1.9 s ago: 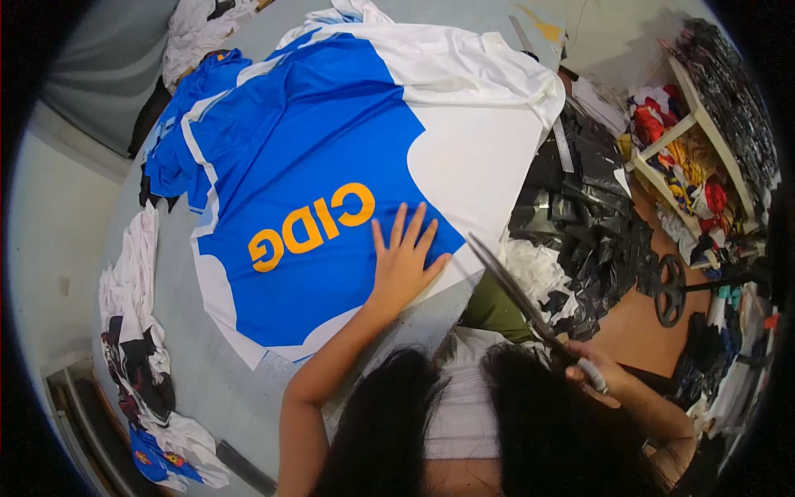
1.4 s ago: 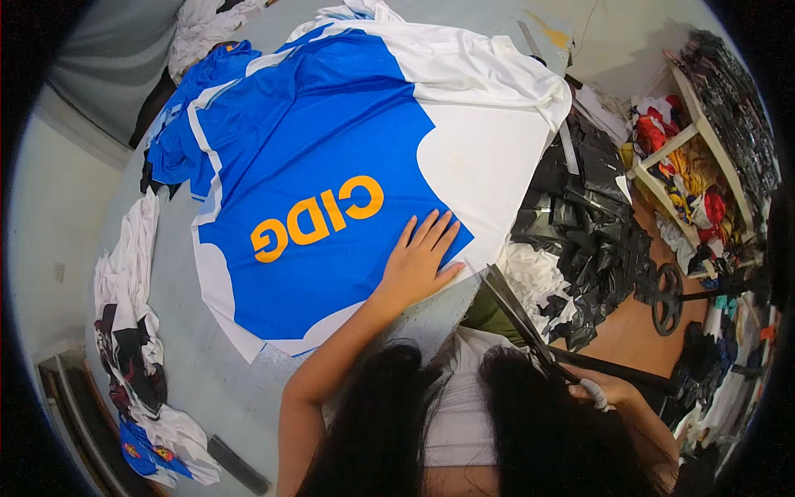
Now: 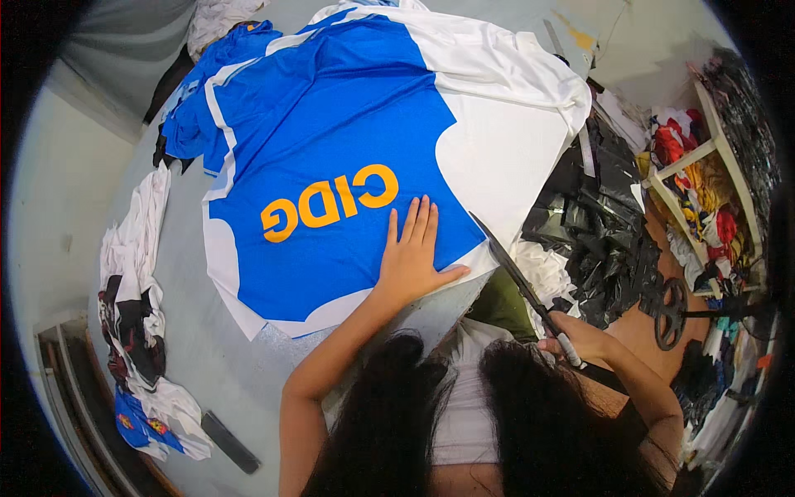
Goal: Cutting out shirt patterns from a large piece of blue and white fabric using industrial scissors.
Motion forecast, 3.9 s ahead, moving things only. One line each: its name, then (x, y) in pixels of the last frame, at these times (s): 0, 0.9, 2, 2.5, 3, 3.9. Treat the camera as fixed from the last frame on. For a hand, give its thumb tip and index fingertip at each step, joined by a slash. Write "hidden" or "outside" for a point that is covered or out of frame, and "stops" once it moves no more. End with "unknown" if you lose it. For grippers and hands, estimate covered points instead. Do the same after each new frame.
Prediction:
large black tailor's scissors: (532, 298) (528, 298) (513, 276) (497, 258) (492, 250) (488, 252)
right hand: (538, 346)/(555, 338) (532, 341)/(549, 336) (514, 315)/(529, 312) (491, 292)/(517, 301) (486, 286)/(513, 298) (485, 289)/(504, 306)

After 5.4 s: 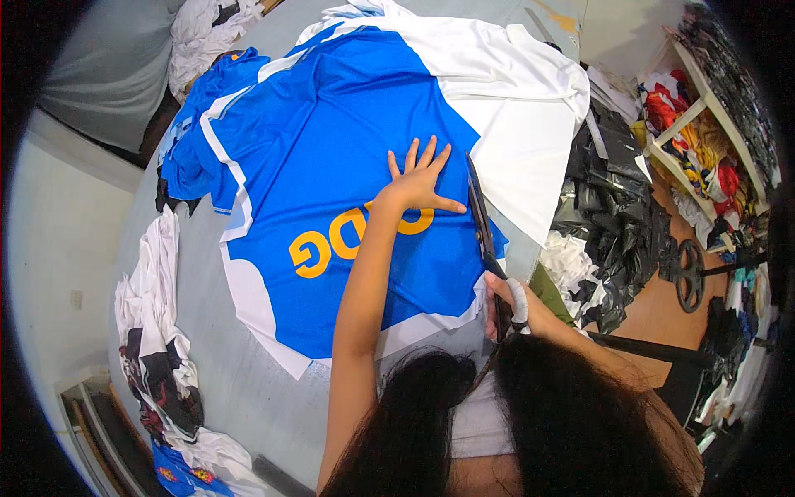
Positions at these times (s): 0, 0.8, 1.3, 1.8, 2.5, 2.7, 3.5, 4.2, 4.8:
large black tailor's scissors: (486, 242) (479, 237) (475, 239) (471, 239) (461, 235) (452, 239) (448, 230) (447, 223) (449, 219)
right hand: (489, 272)/(491, 311) (478, 262)/(474, 301) (472, 258)/(466, 302) (466, 260)/(461, 298) (446, 261)/(443, 294) (437, 265)/(431, 294) (427, 257)/(420, 286) (428, 245)/(417, 269) (429, 242)/(421, 268)

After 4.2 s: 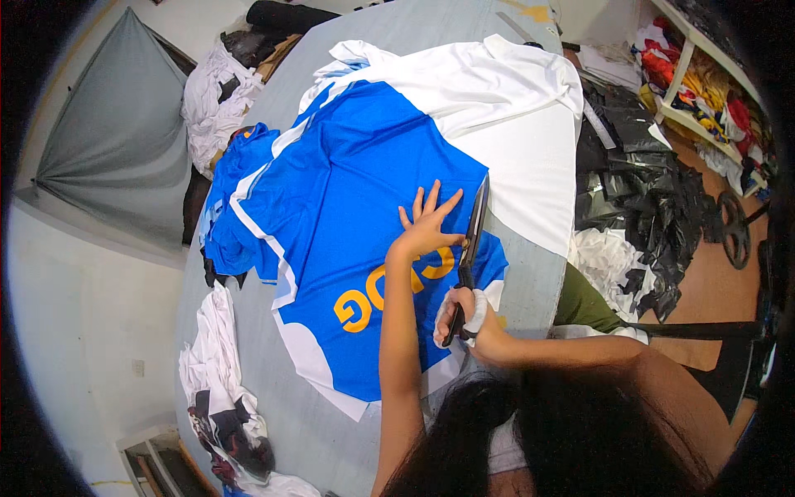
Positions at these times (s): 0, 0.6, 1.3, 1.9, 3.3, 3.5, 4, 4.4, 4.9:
large black tailor's scissors: (468, 261) (468, 258) (470, 255) (474, 254) (586, 255) (585, 260) (586, 263) (585, 265) (578, 265)
blue and white fabric with CIDG print: (400, 204) (399, 205) (399, 205) (399, 205) (416, 222) (415, 227) stops
right hand: (454, 286)/(449, 308) (453, 283)/(451, 307) (455, 279)/(450, 299) (460, 280)/(459, 301) (606, 294)/(618, 299) (607, 300)/(617, 302) (603, 302)/(612, 302) (602, 304)/(617, 308) (593, 308)/(610, 312)

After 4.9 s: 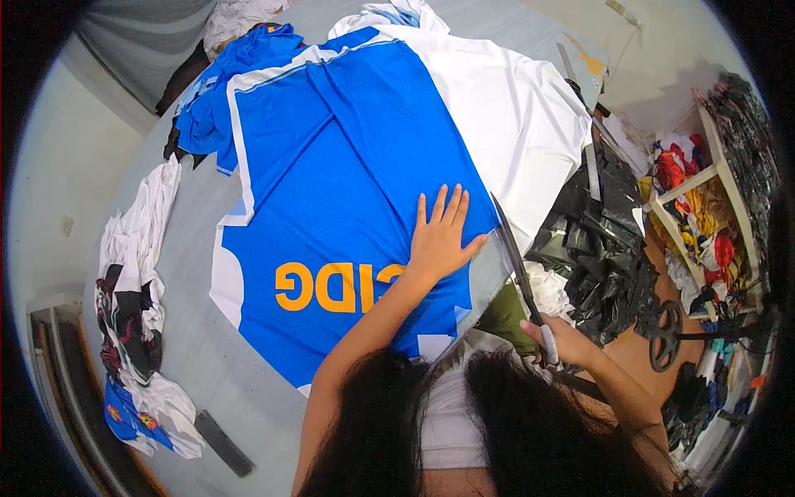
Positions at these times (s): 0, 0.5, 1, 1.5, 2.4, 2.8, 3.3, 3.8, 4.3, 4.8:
large black tailor's scissors: (523, 281) (524, 289) (524, 291) (521, 266) (512, 237) (503, 213) (503, 206) (504, 210) (496, 190) (488, 173)
right hand: (522, 324)/(534, 337) (516, 331)/(535, 339) (518, 332)/(533, 340) (518, 308)/(533, 319) (511, 269)/(529, 298) (503, 237)/(523, 284) (512, 233)/(526, 274) (503, 241)/(519, 263) (493, 213)/(505, 243) (484, 198)/(498, 224)

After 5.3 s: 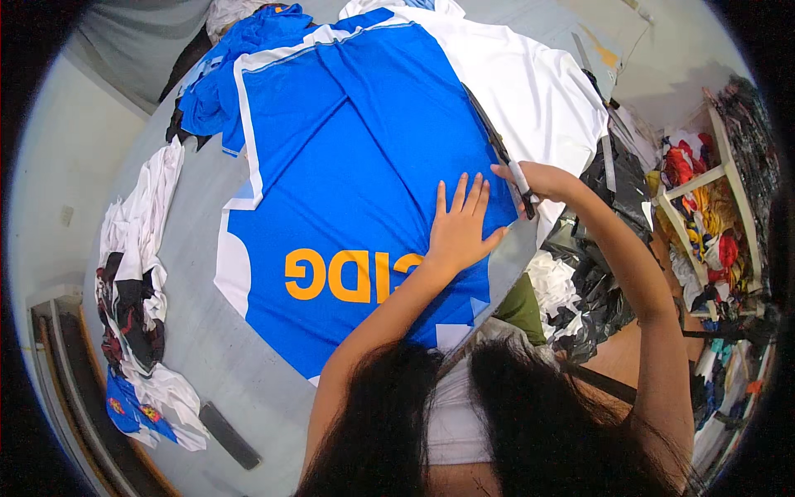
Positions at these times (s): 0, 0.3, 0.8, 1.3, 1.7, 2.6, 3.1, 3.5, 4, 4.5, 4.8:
large black tailor's scissors: (499, 147) (498, 140) (532, 228) (547, 242) (563, 255) (556, 221) (535, 202) stops
blue and white fabric with CIDG print: (400, 166) (400, 165) (397, 180) (398, 182) (405, 188) (399, 190) (399, 190) (398, 189) hidden hidden hidden
left hand: (502, 229)/(485, 184) (503, 228)/(486, 183) (512, 320)/(497, 275) (290, 193)/(262, 183) (239, 259)/(215, 263) (492, 184)/(475, 148) unknown
right hand: (492, 169)/(508, 193) (492, 163)/(506, 186) (537, 273)/(552, 289) (564, 293)/(568, 299) (577, 300)/(579, 306) (575, 251)/(585, 271) (545, 241)/(550, 250) (543, 245)/(548, 251) (545, 238)/(558, 253) (546, 237)/(557, 253) (546, 239)/(552, 250)

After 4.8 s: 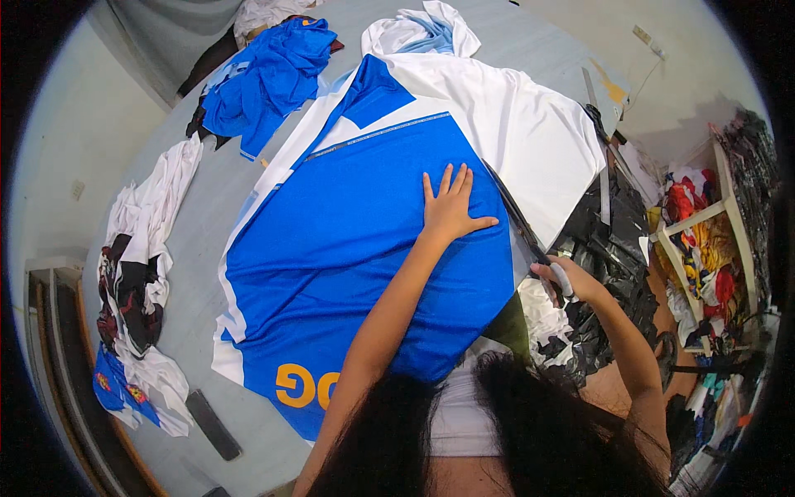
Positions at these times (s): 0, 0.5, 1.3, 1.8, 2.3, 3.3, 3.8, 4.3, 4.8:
large black tailor's scissors: (528, 234) (526, 233) (515, 211) (514, 209) (504, 192) (488, 166) (483, 158) (526, 220) (545, 255)
blue and white fabric with CIDG print: hidden hidden hidden hidden hidden hidden (389, 213) (373, 213) (342, 224)
right hand: (537, 268)/(543, 278) (536, 264)/(544, 280) (520, 235)/(530, 259) (516, 237)/(529, 255) (504, 218)/(518, 238) (485, 185)/(509, 214) (482, 181)/(504, 204) (541, 260)/(549, 262) (580, 287)/(576, 275)

